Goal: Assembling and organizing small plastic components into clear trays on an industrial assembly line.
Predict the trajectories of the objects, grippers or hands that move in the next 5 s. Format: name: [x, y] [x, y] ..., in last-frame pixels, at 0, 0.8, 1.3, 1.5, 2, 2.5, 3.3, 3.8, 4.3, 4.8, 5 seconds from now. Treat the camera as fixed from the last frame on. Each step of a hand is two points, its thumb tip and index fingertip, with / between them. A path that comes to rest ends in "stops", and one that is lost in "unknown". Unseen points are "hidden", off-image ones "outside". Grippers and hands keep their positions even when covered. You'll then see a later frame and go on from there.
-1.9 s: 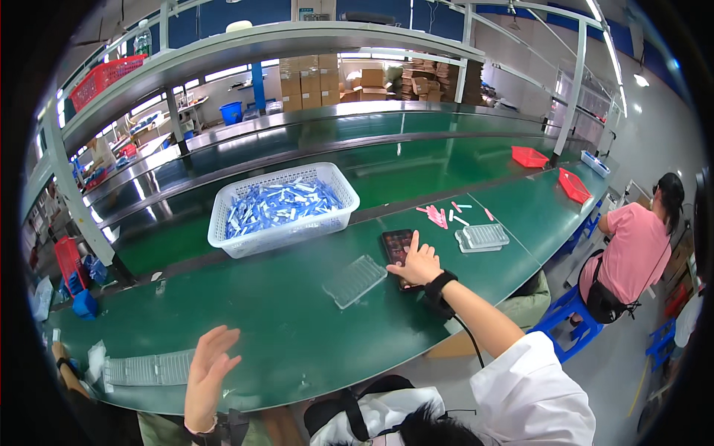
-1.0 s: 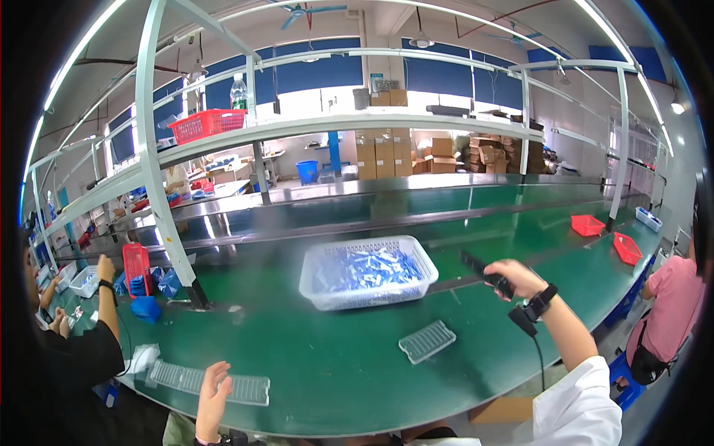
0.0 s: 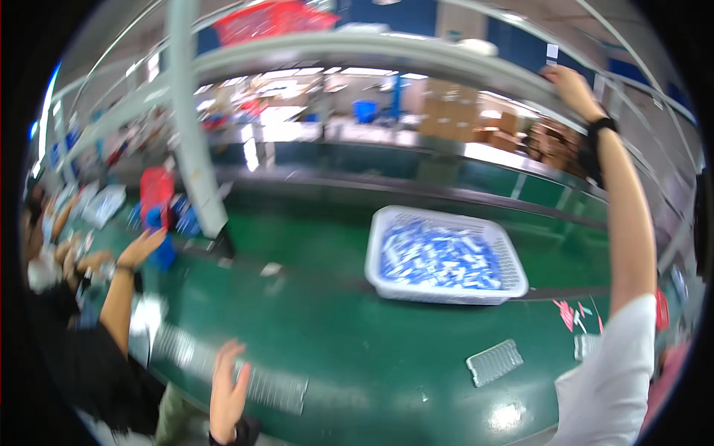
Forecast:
clear plastic tray: [494, 362] [492, 366] [506, 368] [514, 376] [582, 381] [592, 353] [592, 347] stops
clear plastic tray: [273, 389] [282, 387] [444, 419] [452, 420] [465, 408] stops
clear plastic tray: [192, 356] [217, 362] [368, 400] [369, 405] [371, 403] [357, 412] [365, 409] [365, 409] [427, 388] [577, 381] [601, 335]
clear plastic tray: [145, 340] [145, 340] [145, 340] [145, 340] [145, 340] [145, 340] [175, 342] [302, 385] [280, 383] [297, 383] [295, 379]
left hand: [248, 370]/[240, 349] [271, 392]/[238, 355] [414, 432]/[387, 393] outside/[417, 403] [419, 438]/[438, 400] [348, 428]/[362, 379] [189, 361]/[170, 340] [268, 401]/[274, 357] [245, 405]/[259, 363] [286, 401]/[299, 360] [285, 398]/[296, 358]
right hand: [550, 75]/[543, 70] [503, 384]/[484, 347] [510, 384]/[507, 348] [518, 391]/[518, 353] [586, 396]/[589, 368] [593, 373]/[603, 334] [560, 369]/[560, 334] [413, 436]/[409, 389] [475, 395]/[475, 354] [583, 394]/[599, 354] [601, 356]/[616, 319]

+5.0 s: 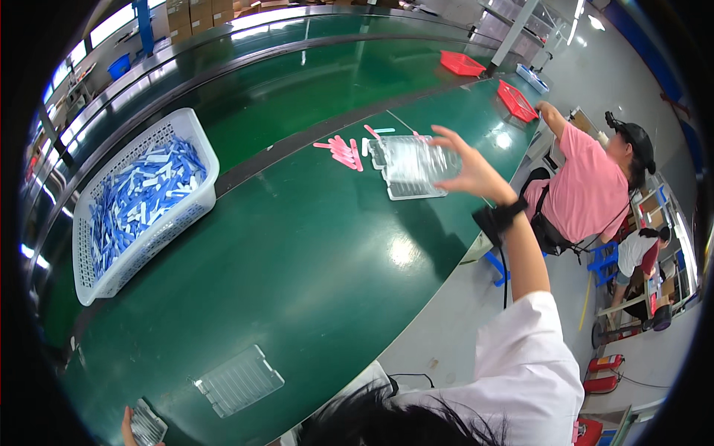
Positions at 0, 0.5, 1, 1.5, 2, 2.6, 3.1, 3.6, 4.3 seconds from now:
clear plastic tray: [415, 188] [415, 188] [398, 227] [302, 330] [284, 323] [297, 271] [282, 279] [244, 319] [244, 319]
clear plastic tray: [239, 380] [239, 380] [239, 380] [239, 380] [239, 380] [239, 380] [222, 337] [199, 363] [199, 363]
clear plastic tray: [419, 159] [403, 148] stops
clear plastic tray: [147, 424] [147, 423] [146, 429] [173, 423] [182, 412] [186, 381] [175, 382] [161, 401] [161, 401]
left hand: [159, 444]/[128, 410] outside/[130, 416] outside/[124, 412] [201, 444]/[155, 393] [214, 435]/[170, 380] [212, 411]/[171, 355] [202, 406]/[165, 351] [130, 269]/[116, 238] [134, 255]/[125, 232]
right hand: [438, 188]/[434, 130] [420, 169]/[413, 130] [416, 245]/[402, 223] [348, 331]/[312, 308] [330, 324]/[284, 298] [341, 290]/[295, 248] [290, 327]/[235, 295] [318, 296]/[253, 267] [284, 294]/[225, 286]

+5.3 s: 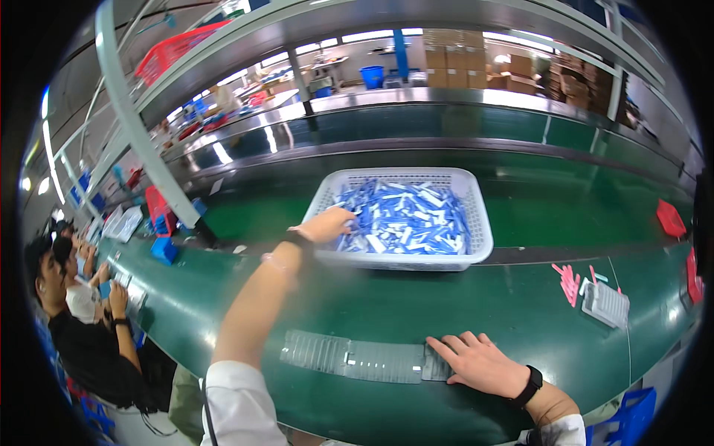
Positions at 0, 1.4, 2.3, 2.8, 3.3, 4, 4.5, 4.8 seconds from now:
bunch of blue and white sticks: hidden [347, 207] [355, 211] [339, 317] [369, 365] [360, 364] [352, 361] [351, 358]
blue and white stick: hidden hidden hidden hidden hidden [375, 348] [409, 348] [403, 356]
left hand: [350, 231]/[355, 223] [346, 199]/[350, 197] [355, 199]/[358, 200] [346, 305]/[364, 311] [375, 366]/[383, 370] [367, 362]/[376, 366] [358, 352]/[370, 349] [360, 355]/[369, 349]
right hand: [453, 380]/[436, 340] [455, 379]/[438, 341] [460, 381]/[442, 340] [459, 375]/[442, 336] [385, 368]/[382, 342] [396, 353]/[391, 342] [423, 349]/[425, 332] [424, 370]/[420, 329]

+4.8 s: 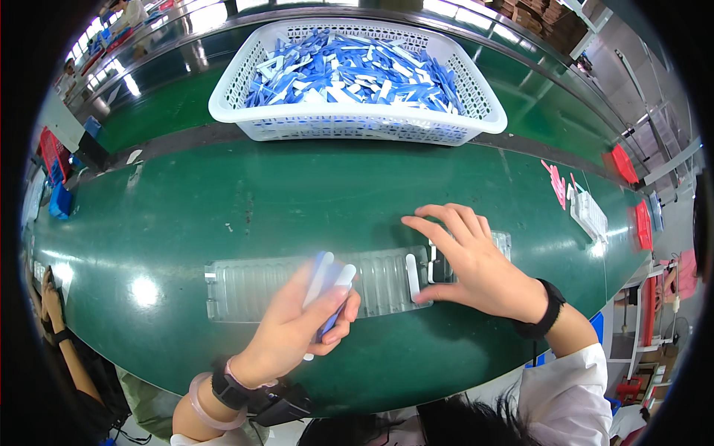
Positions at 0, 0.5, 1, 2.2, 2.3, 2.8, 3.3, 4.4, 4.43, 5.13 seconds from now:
clear plastic tray: [474, 256] [524, 219] [547, 216] stops
clear plastic tray: [379, 282] [379, 282] [379, 282] [379, 282] [379, 282] [412, 283] [396, 281] stops
clear plastic tray: [259, 290] [259, 290] [298, 290] [493, 196] stops
bunch of blue and white sticks: [328, 295] [333, 297] [237, 260] [268, 263] [282, 272] [323, 284] [335, 291] [328, 291] [329, 291] [326, 276]
left hand: [343, 287]/[351, 272] [345, 286]/[357, 269] [240, 251]/[256, 219] [275, 245]/[286, 232] [287, 252]/[301, 243] [331, 282]/[340, 262] [354, 298]/[356, 284] [352, 293]/[352, 297] [351, 291]/[351, 296] [332, 276]/[346, 275]
right hand: [427, 288]/[418, 227] [525, 247]/[518, 192] [308, 332]/[275, 250] [498, 230]/[522, 180] [484, 273]/[516, 215] [416, 316]/[415, 235] [369, 277]/[365, 265] [369, 284]/[362, 269] [372, 282]/[364, 268] [409, 339]/[392, 321]

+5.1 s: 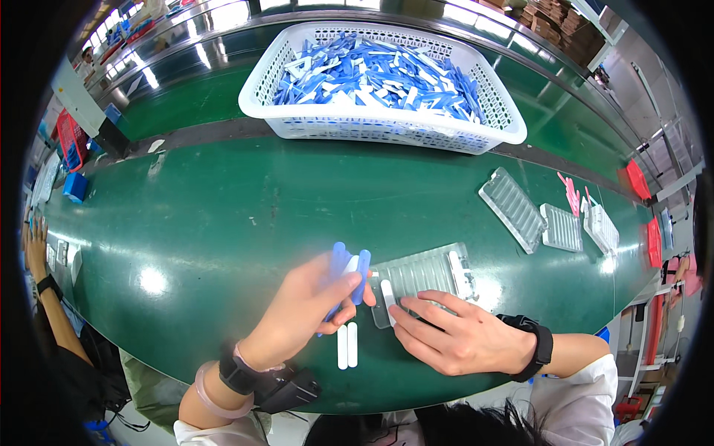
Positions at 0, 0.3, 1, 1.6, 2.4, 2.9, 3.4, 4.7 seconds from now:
bunch of blue and white sticks: [348, 273] [351, 275] [342, 288] [360, 282] [357, 290] [357, 291] [364, 294] [359, 303]
blue and white stick: [388, 299] [384, 281] stops
blue and white stick: hidden hidden hidden [401, 251] [406, 279] stops
blue and white stick: hidden hidden hidden hidden [394, 277] [418, 253] hidden [416, 278]
blue and white stick: hidden hidden hidden hidden hidden hidden [374, 287] [427, 276]
left hand: [354, 273]/[367, 273] [357, 274]/[363, 275] [348, 266]/[370, 272] [365, 285]/[375, 292] [370, 288]/[377, 286] [364, 281]/[382, 278] [372, 294]/[383, 288] [366, 298]/[382, 278]
right hand: [423, 340]/[409, 322] [417, 331]/[404, 310] [420, 310]/[405, 293] [420, 258]/[423, 249] [417, 269]/[405, 258] [422, 256]/[425, 239] [395, 280]/[393, 272] [450, 268]/[446, 250]

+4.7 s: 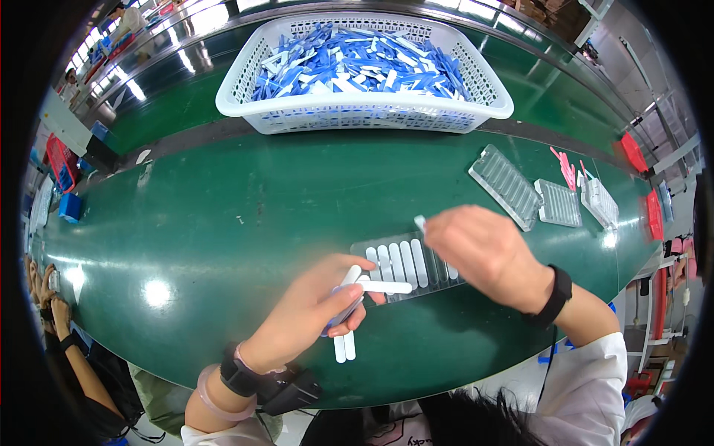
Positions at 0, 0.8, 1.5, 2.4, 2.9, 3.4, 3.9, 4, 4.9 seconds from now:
clear plastic tray: [409, 265] [409, 265] [409, 265] [248, 197] [216, 195] stops
clear plastic tray: [504, 186] [504, 186] [504, 186] [504, 186] [493, 180] [500, 187] [403, 235] stops
bunch of blue and white sticks: [351, 294] [364, 317] [360, 313] [378, 336] [357, 293] [367, 286] [360, 285] [353, 276] [358, 275]
blue and white stick: [373, 265] [373, 265] [373, 265] [213, 203] [186, 200] stops
blue and white stick: [385, 266] [385, 266] [385, 266] [221, 201] [193, 198] stops
blue and white stick: [397, 265] [397, 265] [397, 265] [230, 199] [200, 197] stops
blue and white stick: [408, 264] [408, 264] [408, 264] [239, 197] [207, 195] stops
blue and white stick: [419, 262] [419, 262] [419, 262] [249, 195] [215, 194] stops
blue and white stick: [422, 225] [427, 245] [430, 261] [259, 194] [223, 192] stops
blue and white stick: hidden [387, 286] [441, 230] [269, 191] [231, 190] stops
blue and white stick: hidden hidden hidden hidden hidden [375, 282] [369, 289] [372, 274] [376, 246]
left hand: [358, 289]/[374, 267] [372, 299]/[396, 299] [375, 308]/[395, 272] [386, 348]/[419, 318] [366, 294]/[380, 269] [371, 294]/[375, 270] [370, 296]/[370, 260] [366, 291]/[365, 255] [361, 282]/[376, 261]
right hand: [442, 252]/[436, 233] [404, 286]/[392, 275] [445, 234]/[447, 218] [293, 219]/[275, 145] [477, 219]/[478, 159] [513, 223]/[521, 162] [389, 281]/[388, 257] [394, 257]/[390, 248] [383, 258]/[375, 236]

